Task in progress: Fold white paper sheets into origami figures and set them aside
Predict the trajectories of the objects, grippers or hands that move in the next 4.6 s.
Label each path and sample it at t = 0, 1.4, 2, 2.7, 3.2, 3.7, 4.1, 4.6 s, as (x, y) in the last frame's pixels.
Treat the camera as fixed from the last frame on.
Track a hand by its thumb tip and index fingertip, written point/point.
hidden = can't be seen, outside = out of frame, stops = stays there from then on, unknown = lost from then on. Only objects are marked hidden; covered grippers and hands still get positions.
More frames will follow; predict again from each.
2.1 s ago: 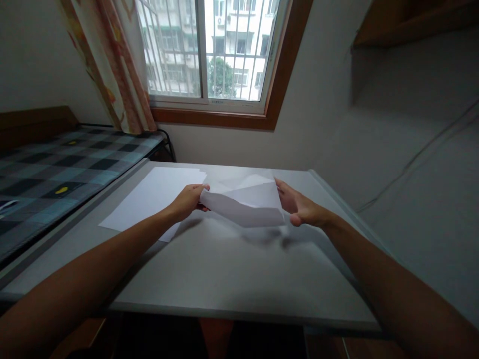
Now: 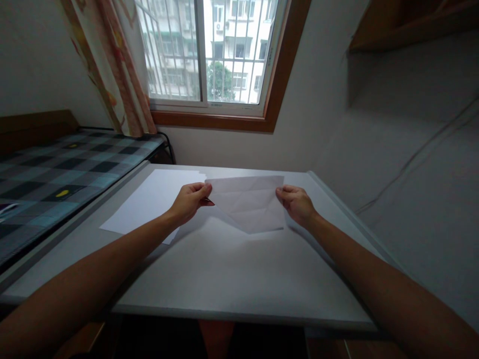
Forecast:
folded white origami paper: (248, 202) (246, 232) (246, 232) (246, 233) (246, 232) (246, 234) (247, 230) (237, 228)
left hand: (214, 185)/(211, 195) (235, 226)/(239, 217) (239, 230)/(245, 212) (237, 230)/(243, 211) (239, 232)/(240, 205) (239, 231)/(242, 210) (236, 232)/(241, 211) (224, 227)/(234, 210)
right hand: (274, 190)/(280, 198) (262, 215)/(249, 216) (255, 222)/(250, 218) (259, 224)/(251, 217) (256, 221)/(246, 208) (256, 222)/(245, 214) (270, 222)/(260, 218) (259, 214)/(256, 215)

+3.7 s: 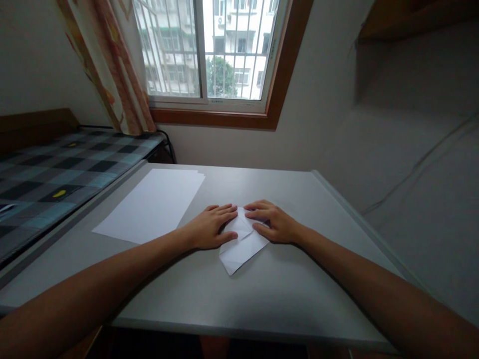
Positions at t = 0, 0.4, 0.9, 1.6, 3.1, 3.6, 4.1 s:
folded white origami paper: (245, 238) (246, 234) (235, 232) (239, 222) (243, 226) stops
left hand: (236, 236)/(241, 212) (234, 236)/(240, 213) (221, 231)/(233, 212) (228, 223)/(230, 218) (227, 212)/(227, 209) (226, 213)/(227, 215) (227, 216)/(229, 217)
right hand: (256, 225)/(244, 217) (270, 226)/(260, 221) (258, 216)/(256, 217) (255, 219)/(256, 218) (257, 212)/(253, 208) (258, 213)/(256, 209) (256, 215)/(254, 215)

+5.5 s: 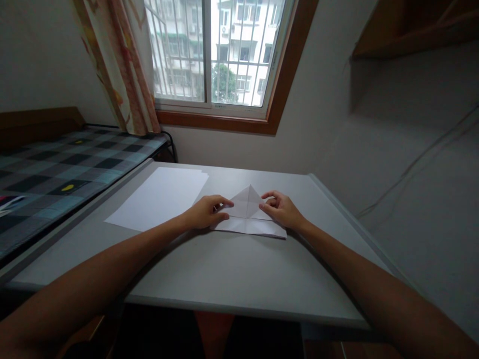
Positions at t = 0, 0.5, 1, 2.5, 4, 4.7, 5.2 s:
left hand: (229, 216)/(233, 205) (229, 217)/(232, 210) (230, 225)/(233, 219) unknown
right hand: (260, 206)/(261, 201) (258, 212)/(256, 209) (263, 228)/(255, 214) (264, 218)/(262, 215) (254, 214)/(254, 216) (253, 218)/(254, 197) (270, 209)/(263, 209)

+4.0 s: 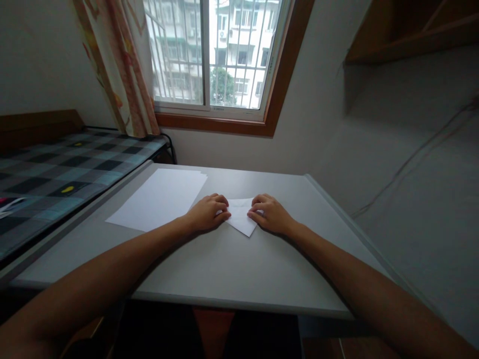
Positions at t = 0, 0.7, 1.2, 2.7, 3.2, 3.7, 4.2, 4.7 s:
folded white origami paper: (241, 214) (242, 215) (243, 217) (245, 199) (244, 203) (244, 201) (245, 197) (244, 197)
left hand: (230, 214)/(227, 217) (226, 216)/(234, 204) (224, 215)/(231, 208) (230, 199)/(229, 201) (234, 202)/(234, 201) (231, 200)/(230, 198) (223, 194)/(222, 195) (222, 192)/(221, 193)
right hand: (251, 214)/(251, 216) (250, 218)/(251, 197) (266, 209)/(259, 209) (264, 196)/(263, 196) (253, 201)/(253, 202) (257, 199)/(256, 200) (271, 192)/(271, 195) (273, 191)/(271, 193)

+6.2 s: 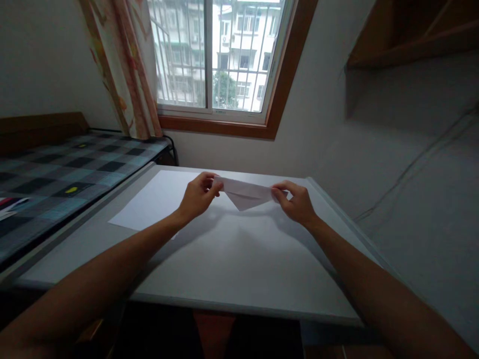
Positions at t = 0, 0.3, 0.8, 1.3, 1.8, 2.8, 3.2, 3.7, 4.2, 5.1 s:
folded white origami paper: (245, 193) (235, 223) (229, 251) (217, 235) (237, 222) (231, 206) stops
left hand: (223, 185)/(220, 182) (222, 190)/(221, 189) (239, 211)/(241, 204) (236, 218)/(232, 211) (233, 226)/(234, 213) (222, 206)/(225, 203) (231, 218)/(233, 212) (233, 216)/(230, 214) (232, 211)/(227, 214) (239, 220)/(235, 221)
right hand: (273, 190)/(271, 191) (259, 209)/(257, 206) (243, 221)/(239, 198) (248, 215)/(244, 213) (249, 226)/(248, 222) (247, 228)/(242, 226) (246, 226)/(239, 223) (246, 225)/(242, 223) (248, 217)/(245, 215) (245, 220)/(244, 204)

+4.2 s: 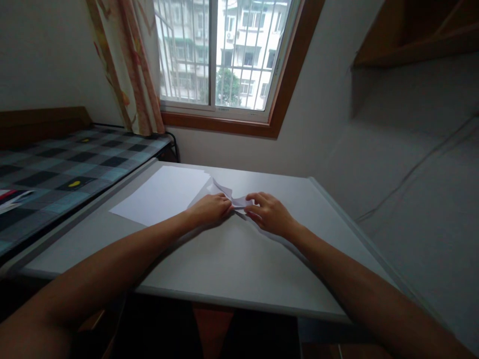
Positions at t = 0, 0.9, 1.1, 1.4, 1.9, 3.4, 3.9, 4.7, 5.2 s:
folded white origami paper: (235, 201) (236, 204) (235, 202) (229, 199) (229, 199) (234, 203) (235, 201) (245, 199) (232, 226)
left hand: (234, 208)/(228, 211) (239, 217)/(236, 218) (239, 216)/(235, 217) (242, 221)/(246, 221) (239, 228)/(248, 223) (237, 218)/(236, 212) (237, 208)/(232, 210) (242, 200)/(240, 198) (254, 199)/(249, 202)
right hand: (249, 214)/(246, 213) (246, 217)/(245, 201) (248, 217)/(244, 204) (249, 216)/(244, 206) (251, 218)/(245, 205) (250, 214)/(247, 213) (248, 212)/(246, 211) (252, 204)/(247, 201) (258, 196)/(258, 195)

